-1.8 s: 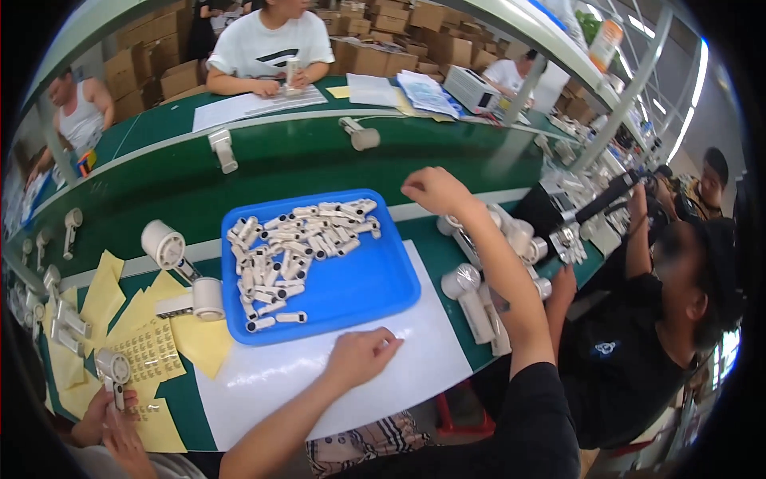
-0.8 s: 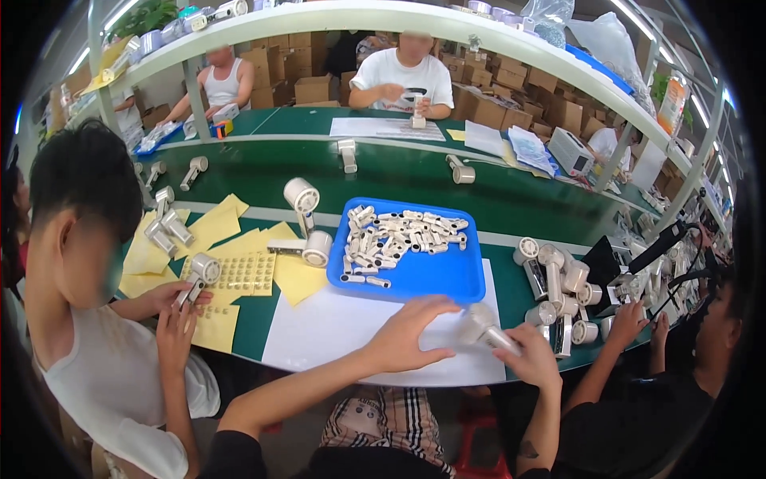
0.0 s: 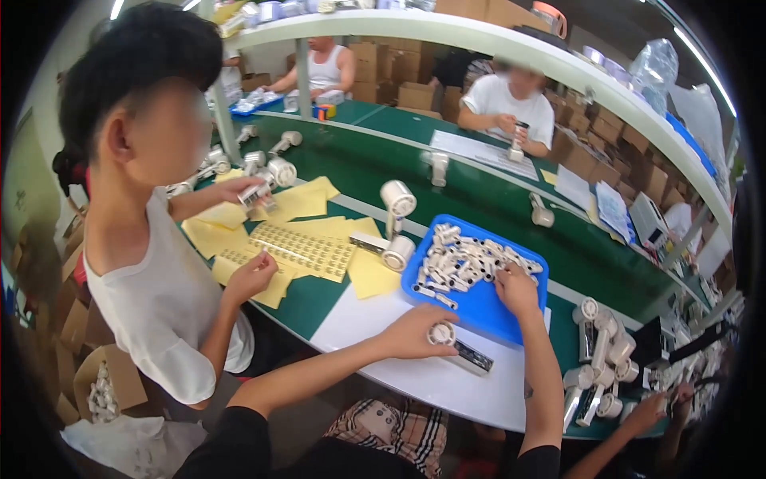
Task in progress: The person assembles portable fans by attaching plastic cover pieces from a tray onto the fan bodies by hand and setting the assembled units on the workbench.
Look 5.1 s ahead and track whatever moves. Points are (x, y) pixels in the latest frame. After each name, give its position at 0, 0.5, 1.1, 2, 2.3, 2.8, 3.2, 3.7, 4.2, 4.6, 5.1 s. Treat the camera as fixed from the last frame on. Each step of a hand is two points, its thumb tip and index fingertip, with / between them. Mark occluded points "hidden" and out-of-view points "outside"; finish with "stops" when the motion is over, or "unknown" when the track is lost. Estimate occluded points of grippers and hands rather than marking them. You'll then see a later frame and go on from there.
white handheld fan: (457, 345) (460, 353) (462, 351) (460, 347) (458, 348) (459, 372) (459, 374) (465, 365) (539, 280) (560, 234) (539, 213)
small white plastic cover: hidden (494, 300) (488, 316) (473, 349) (471, 352) (464, 376) (459, 384) (462, 373) (563, 289) hidden hidden
left hand: (451, 352)/(455, 321) (445, 361)/(454, 337) (448, 361)/(458, 332) (453, 358)/(463, 341) (454, 358)/(464, 342) (447, 375)/(457, 355) (440, 378)/(455, 356) (452, 374)/(460, 350) (518, 329)/(509, 299) (497, 363)/(494, 352) (489, 363)/(487, 355)
right hand: (497, 285)/(499, 281) (497, 302)/(504, 299) (489, 323)/(486, 314) (475, 361)/(476, 345) (476, 360)/(475, 347) (460, 386)/(466, 357) (453, 390)/(465, 359) (456, 383)/(468, 354) (536, 317)/(554, 299) (567, 243)/(577, 241) (587, 312)/(604, 316)

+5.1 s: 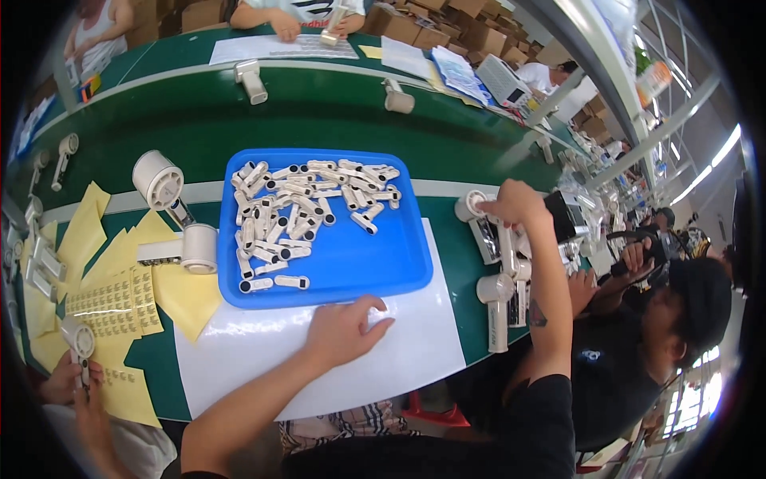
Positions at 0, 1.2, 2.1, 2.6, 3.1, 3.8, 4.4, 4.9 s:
white handheld fan: (479, 222) (406, 345) (359, 353) (361, 355) (367, 361) (363, 343) (385, 353) (382, 345)
small white plastic cover: hidden hidden (369, 332) (377, 346) (361, 336) (371, 331) (379, 349) (377, 350)
left hand: (389, 324)/(380, 314) (386, 361)/(409, 313) (353, 362)/(352, 328) (349, 356)/(359, 321) (349, 357)/(375, 299) (352, 347)/(358, 320) (361, 355)/(366, 348) (368, 354)/(367, 337)
right hand: (478, 208)/(498, 207) (407, 341)/(387, 309) (372, 336)/(369, 315) (382, 351)/(373, 340) (366, 342)/(358, 331) (378, 339)/(376, 326) (383, 350)/(375, 318) (376, 358)/(371, 323)

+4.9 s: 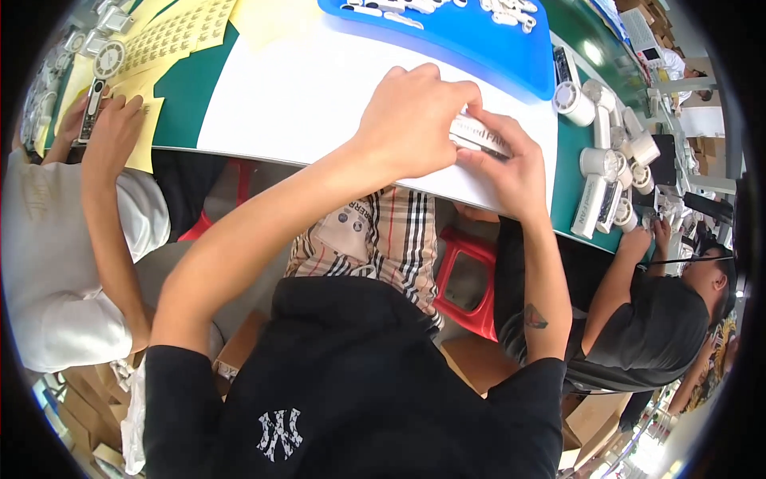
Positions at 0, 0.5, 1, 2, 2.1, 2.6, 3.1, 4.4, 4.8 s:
white handheld fan: (476, 135) (579, 54) (559, 1) outside stops
white handheld fan: (570, 90) (570, 90) (570, 90) (494, 84) (482, 84) (442, 100) (435, 101) (450, 101) (462, 112)
small white plastic cover: (467, 143) (576, 76) hidden hidden hidden hidden hidden hidden hidden
small white plastic cover: hidden hidden hidden hidden hidden (495, 33) (442, 88) (460, 110) (456, 113)
left hand: (455, 141)/(465, 115) (560, 89)/(538, 39) (512, 167)/(488, 165) (483, 119)/(497, 64) (457, 118)/(477, 64) (411, 134)/(437, 67) (426, 124)/(441, 78) (432, 125)/(451, 94) (436, 126)/(449, 102)
right hand: (460, 155)/(471, 112) (536, 115)/(557, 80) (565, 10)/(580, 8) (535, 62)/(526, 56) (516, 56)/(516, 46) (501, 42)/(501, 37) (456, 104)/(452, 89) (471, 127)/(472, 109) (467, 123)/(468, 96)

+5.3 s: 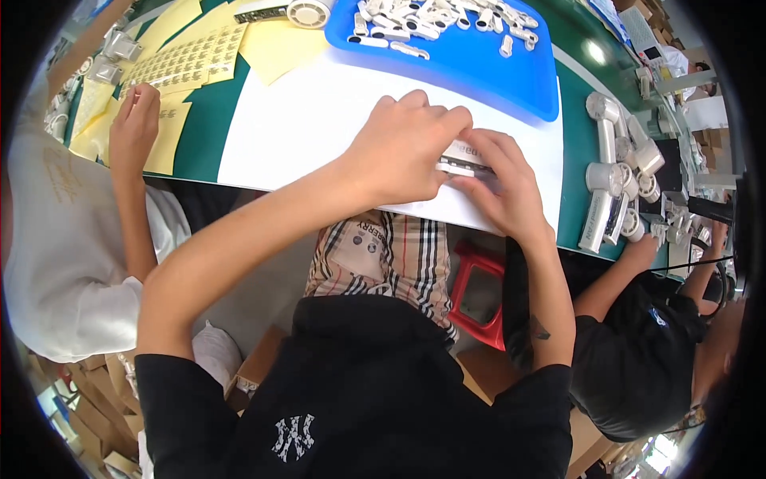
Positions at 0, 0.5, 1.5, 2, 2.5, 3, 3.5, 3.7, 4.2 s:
white handheld fan: (464, 160) (468, 152) (502, 92) (582, 23) outside stops
white handheld fan: (603, 122) (603, 122) (603, 122) (603, 122) (603, 122) (569, 94) (474, 146) (479, 138) (523, 141)
small white plastic cover: (457, 169) (458, 154) (485, 94) (572, 19) hidden hidden hidden hidden hidden
small white plastic cover: (506, 46) (506, 46) (506, 46) (506, 46) (506, 46) (506, 46) (493, 49) (490, 59) (503, 125)
left hand: (445, 171)/(462, 131) (447, 155)/(459, 119) (474, 117)/(474, 61) (493, 166)/(489, 153) (486, 177)/(478, 167) (507, 139)/(503, 84) (430, 169)/(455, 114) (433, 169)/(458, 104) (477, 129)/(488, 105)
right hand: (459, 182)/(465, 133) (456, 168)/(466, 122) (501, 171)/(538, 109) (569, 42)/(589, 45) (584, 70)/(595, 75) (569, 135)/(589, 108) (495, 59)/(488, 46) (486, 69)/(485, 57) (506, 142)/(505, 113)

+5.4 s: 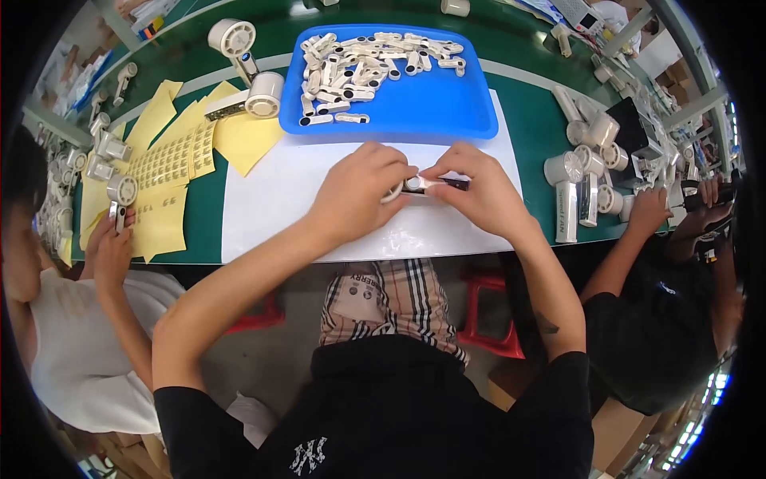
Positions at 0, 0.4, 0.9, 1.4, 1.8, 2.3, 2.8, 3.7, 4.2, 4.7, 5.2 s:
white handheld fan: (421, 188) (413, 223) (409, 120) (485, 20) outside stops
white handheld fan: (564, 189) (564, 189) (564, 189) (564, 189) (565, 188) (567, 186) (406, 183) (418, 177) (424, 175) (416, 185) (413, 184)
small white plastic cover: (421, 183) (421, 223) (441, 134) (497, 34) hidden hidden hidden hidden hidden hidden hidden
left hand: (402, 201)/(413, 173) (407, 225)/(412, 198) (452, 156)/(418, 117) (459, 183)/(440, 190) (458, 192)/(436, 196) (453, 181)/(440, 176) (392, 205)/(399, 159) (425, 159)/(426, 134) (423, 178)/(424, 155) (409, 197)/(411, 170) (408, 198)/(415, 173)
right hand: (433, 189)/(432, 174) (427, 233)/(420, 193) (450, 210)/(476, 133) (506, 48)/(517, 47) (484, 48)/(486, 48) (559, 213)/(581, 181) (441, 118)/(427, 108) (443, 63)/(440, 54) (462, 100)/(458, 84) (441, 191)/(432, 171) (437, 188)/(428, 171)

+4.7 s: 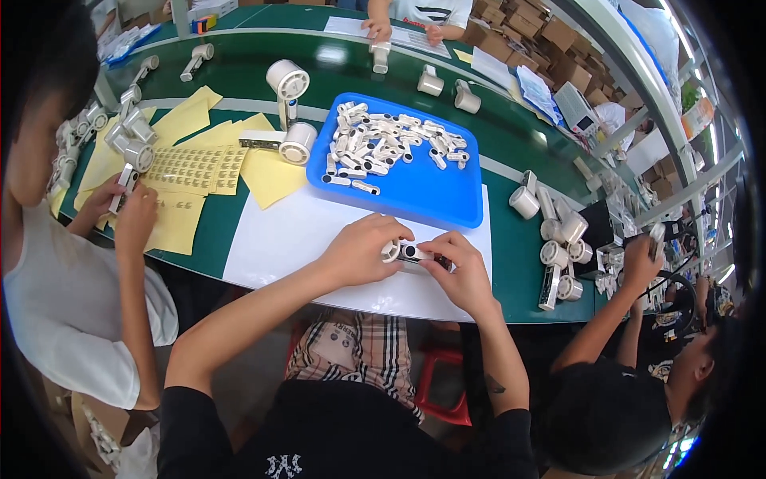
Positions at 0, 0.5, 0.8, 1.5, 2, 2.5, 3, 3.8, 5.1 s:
white handheld fan: (409, 255) (407, 255) (418, 275) (418, 269) (501, 148) (481, 93) stops
white handheld fan: (524, 195) (524, 195) (524, 195) (524, 195) (522, 197) (519, 199) (517, 201) (402, 242) (401, 265)
small white plastic cover: (416, 253) (415, 251) (412, 278) (413, 275) (504, 138) hidden hidden hidden hidden
small white plastic cover: (438, 159) (438, 159) (438, 159) (438, 159) (438, 159) (438, 159) (438, 159) (426, 170) (400, 271)
left hand: (398, 264)/(405, 242) (397, 265)/(407, 245) (399, 282)/(405, 263) (409, 280)/(407, 247) (442, 237)/(432, 230) (437, 262)/(421, 264) (440, 255)/(435, 239) (386, 260)/(392, 220) (391, 275)/(399, 248)
right hand: (425, 264)/(422, 246) (423, 261)/(419, 245) (419, 289)/(416, 249) (413, 285)/(418, 246) (495, 170)/(509, 156) (488, 131)/(495, 118) (518, 176)/(527, 166) (431, 180)/(432, 171) (399, 285)/(401, 245)

